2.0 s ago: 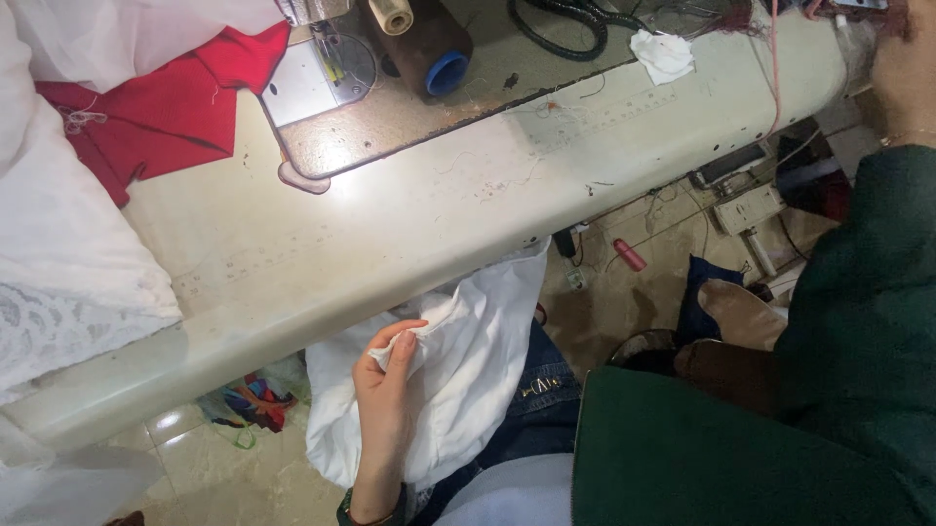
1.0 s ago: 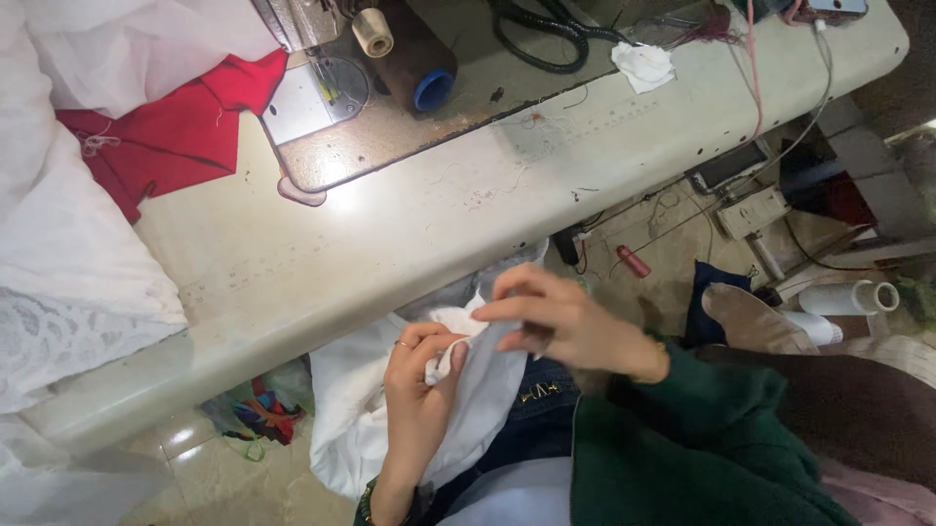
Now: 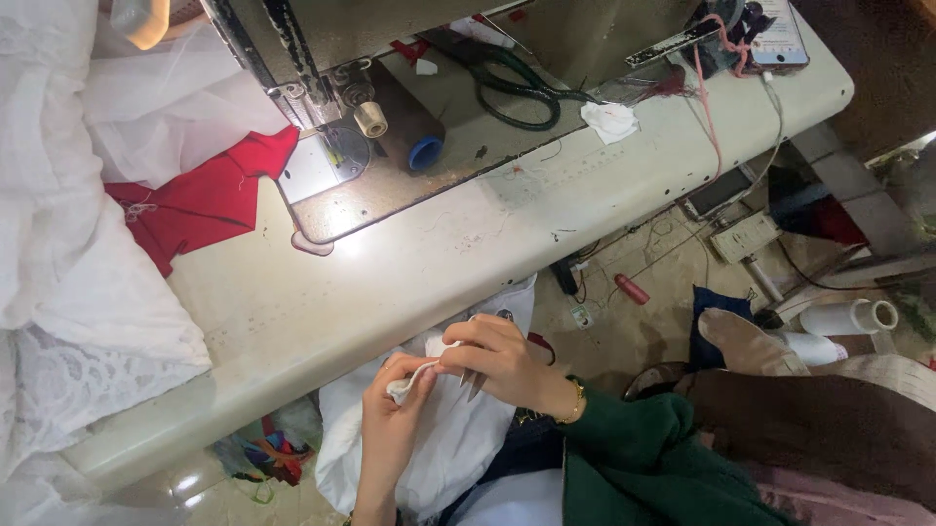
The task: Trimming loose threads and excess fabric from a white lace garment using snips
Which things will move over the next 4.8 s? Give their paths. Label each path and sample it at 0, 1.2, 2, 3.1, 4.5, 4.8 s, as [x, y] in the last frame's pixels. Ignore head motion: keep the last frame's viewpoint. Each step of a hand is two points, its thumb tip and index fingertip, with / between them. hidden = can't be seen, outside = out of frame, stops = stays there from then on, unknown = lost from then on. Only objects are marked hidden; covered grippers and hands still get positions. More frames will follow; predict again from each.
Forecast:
white garment: [446, 424] [419, 412] [430, 411] [444, 403] [442, 424] [451, 426]
metal thread snips: [472, 383] [475, 341] [481, 332] hidden [491, 388] [496, 371]
left hand: [434, 370]/[444, 366] [414, 349]/[427, 340] [422, 350]/[436, 346] [424, 359]/[438, 353] [452, 387]/[451, 376] [452, 384]/[457, 383]
right hand: [441, 363]/[445, 358] [458, 359]/[463, 329] [475, 335]/[477, 320] [786, 80]/[764, 46] [451, 380]/[450, 371] [459, 378]/[459, 369]

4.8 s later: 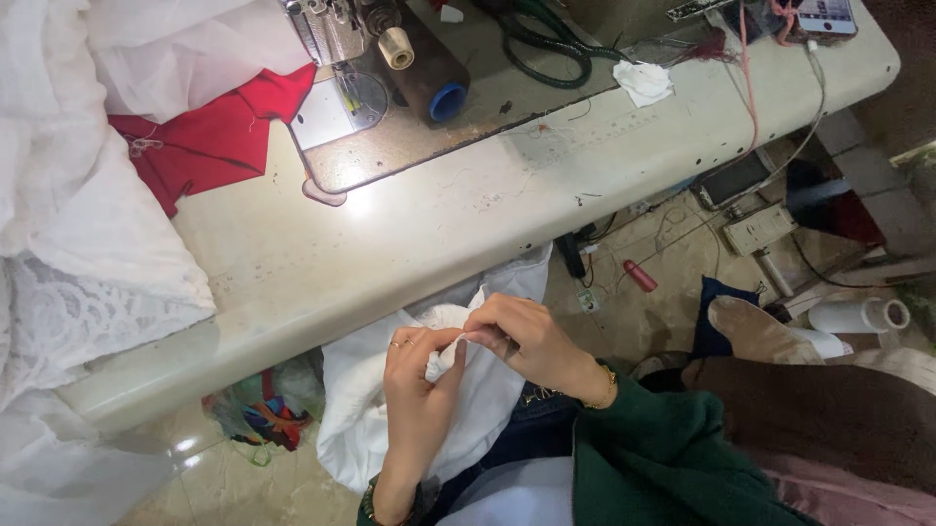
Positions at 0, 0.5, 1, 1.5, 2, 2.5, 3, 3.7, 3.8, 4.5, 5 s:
white garment: [461, 386] [455, 385] [441, 381] [425, 396] stops
metal thread snips: [510, 333] [519, 307] [505, 305] [467, 330] stops
left hand: [464, 344]/[469, 344] [435, 333]/[441, 333] [431, 319]/[436, 312] [426, 321]/[433, 308] [425, 323]/[435, 311] [426, 326]/[437, 313] [427, 326]/[436, 312] [425, 327]/[436, 313] [426, 327]/[436, 313] [436, 328]/[434, 320] [436, 327]/[433, 321]
right hand: [472, 337]/[472, 330] [496, 311]/[495, 281] [504, 319]/[480, 284] [465, 339]/[445, 304] stops

